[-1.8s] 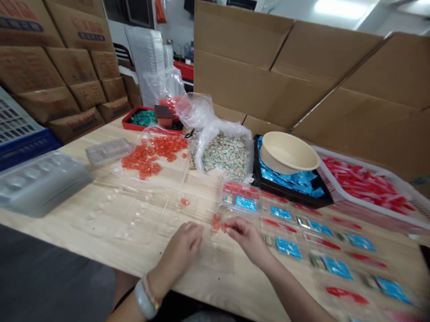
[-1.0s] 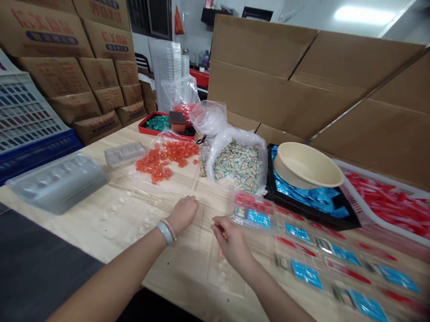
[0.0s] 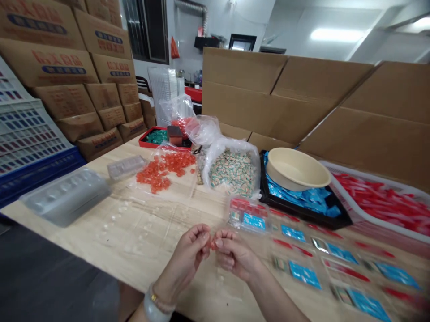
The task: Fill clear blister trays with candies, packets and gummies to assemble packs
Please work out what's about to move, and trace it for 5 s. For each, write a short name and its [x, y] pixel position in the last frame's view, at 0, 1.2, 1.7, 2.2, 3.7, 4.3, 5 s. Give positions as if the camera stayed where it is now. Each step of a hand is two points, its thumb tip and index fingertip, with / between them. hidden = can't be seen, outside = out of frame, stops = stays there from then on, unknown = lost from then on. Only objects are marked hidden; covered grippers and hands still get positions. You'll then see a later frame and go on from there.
red gummy candy: [213, 243] [223, 269] [212, 263] stops
red gummy candy: hidden hidden hidden hidden [181, 197] [197, 223] [208, 262]
left hand: [212, 235]/[210, 232] [215, 278]/[222, 275] [181, 196]/[183, 189] [183, 181]/[175, 162] [180, 197]/[182, 197] [195, 234]/[204, 227] [207, 254]/[207, 271]
right hand: [215, 242]/[220, 244] [228, 272]/[221, 270] [209, 193]/[206, 189] [177, 164]/[179, 163] [184, 197]/[183, 204] [202, 226]/[201, 228] [210, 268]/[204, 263]

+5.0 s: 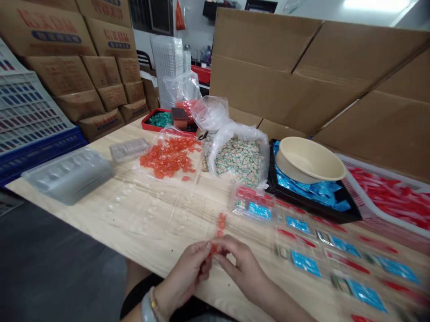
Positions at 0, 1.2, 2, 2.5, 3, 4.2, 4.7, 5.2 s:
red gummy candy: [214, 248] [210, 240] [213, 241] [208, 242] [196, 216] [194, 199] stops
red gummy candy: hidden hidden hidden hidden hidden [188, 179] [189, 197] [191, 200]
left hand: [213, 241]/[212, 256] [210, 240]/[215, 233] [210, 235]/[214, 246] [203, 246]/[209, 251] [188, 218]/[194, 221] [184, 180]/[189, 175] [181, 199]/[186, 197] [184, 200]/[191, 197]
right hand: [216, 254]/[209, 249] [212, 240]/[213, 247] [211, 243]/[215, 250] [205, 246]/[210, 251] [190, 212]/[188, 212] [184, 175]/[186, 176] [190, 200]/[184, 200] [193, 203]/[185, 200]

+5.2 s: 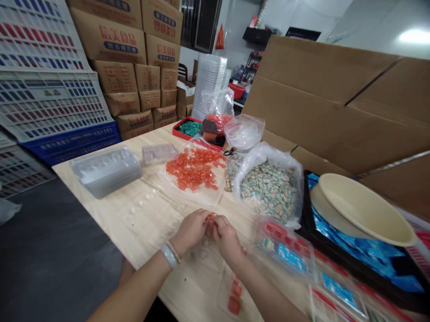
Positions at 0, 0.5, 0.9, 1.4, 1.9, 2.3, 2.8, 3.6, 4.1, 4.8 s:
red gummy candy: hidden hidden hidden [206, 186] [210, 233] [212, 237] [211, 234] [213, 235] [212, 238] [213, 239]
red gummy candy: hidden hidden hidden [221, 187] [224, 227] [225, 235] [223, 234] [224, 235] [223, 241] [217, 241]
left hand: [208, 221]/[215, 220] [210, 222]/[215, 223] [207, 200]/[212, 199] [208, 186]/[213, 184] [210, 235]/[218, 235] [214, 239]/[219, 244] [212, 238]/[214, 244] [212, 231]/[215, 235] [211, 236]/[212, 239] [210, 240]/[212, 243]
right hand: [216, 226]/[208, 221] [216, 229]/[210, 220] [222, 204]/[218, 200] [220, 189]/[217, 186] [225, 229]/[224, 229] [224, 236]/[223, 236] [222, 239]/[219, 237] [224, 238]/[219, 233] [222, 243]/[216, 237] [220, 244]/[214, 238]

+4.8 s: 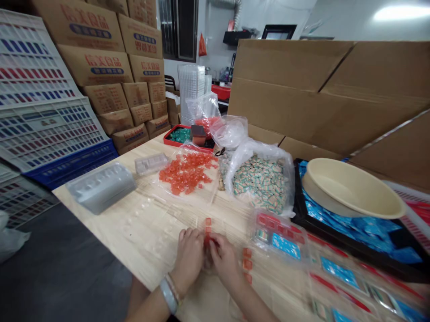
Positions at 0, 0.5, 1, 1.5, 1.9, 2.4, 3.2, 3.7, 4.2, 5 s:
red gummy candy: [208, 240] [215, 229] [213, 218] [213, 239] [211, 254] [192, 248] [209, 250] stops
left hand: [203, 240]/[206, 243] [193, 184]/[191, 189] [210, 216]/[211, 220] [209, 236]/[208, 243] [209, 249]/[211, 259] [194, 245]/[192, 244] [202, 244]/[203, 247] [210, 204]/[214, 209] [204, 186]/[204, 180] [187, 179]/[189, 179]
right hand: [213, 242]/[206, 237] [216, 230]/[212, 227] [212, 219]/[216, 221] [212, 237]/[216, 234] [213, 254]/[209, 259] [234, 245]/[229, 241] [212, 255]/[207, 253] [213, 204]/[209, 208] [203, 156]/[200, 157] [206, 167]/[205, 169]

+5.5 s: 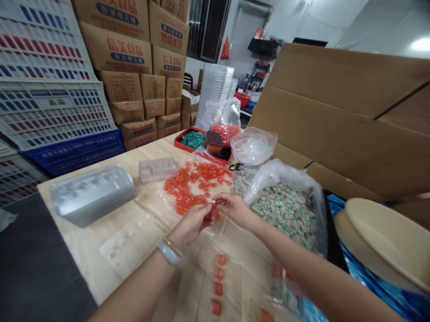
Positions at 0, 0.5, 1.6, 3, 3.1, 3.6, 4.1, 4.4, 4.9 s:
red gummy candy: [216, 204] [219, 278] [209, 301] outside stops
red gummy candy: [208, 217] [208, 302] outside [183, 241] stops
left hand: [215, 206]/[214, 210] [223, 283]/[223, 288] outside [174, 281]/[182, 270] [173, 283]/[181, 271] [172, 247]/[173, 248] [191, 221]/[191, 224] [225, 157]/[226, 157] [215, 175]/[216, 170]
right hand: [219, 207]/[211, 203] [227, 288]/[217, 280] outside [184, 242]/[184, 242] [182, 242]/[183, 241] [184, 250]/[181, 248] [224, 220]/[219, 219] [225, 220]/[217, 217] [227, 222]/[221, 216]

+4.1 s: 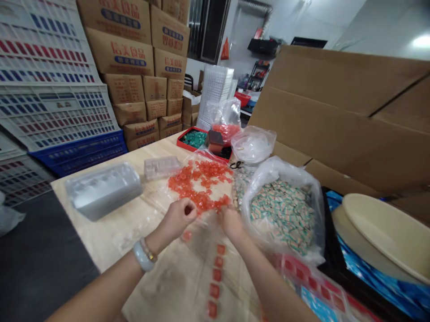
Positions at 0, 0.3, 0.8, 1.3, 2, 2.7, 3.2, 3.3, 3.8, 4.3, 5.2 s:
red gummy candy: hidden [218, 211] [224, 209] [231, 221] [211, 223] [204, 248] [195, 263] [194, 268] [182, 248] [178, 248] [178, 248]
red gummy candy: hidden hidden hidden [204, 188] [192, 224] hidden hidden hidden [158, 266] [162, 261] [175, 290]
left hand: [195, 213]/[195, 216] [226, 154]/[227, 154] [217, 172]/[218, 167] [208, 189]/[210, 186] [198, 228]/[200, 223] [203, 252]/[201, 255] [196, 266]/[194, 267] [192, 271]/[191, 277] [162, 268]/[167, 256] [168, 263]/[168, 254] [174, 285]/[181, 290]
right hand: [225, 214]/[221, 213] [227, 214]/[219, 212] [228, 216]/[223, 210] [228, 218]/[224, 218] [213, 222]/[211, 220] [208, 256]/[202, 249] [205, 270]/[195, 266] [202, 277]/[191, 274] [188, 252]/[181, 250] [186, 252]/[183, 246] [179, 287]/[176, 296]

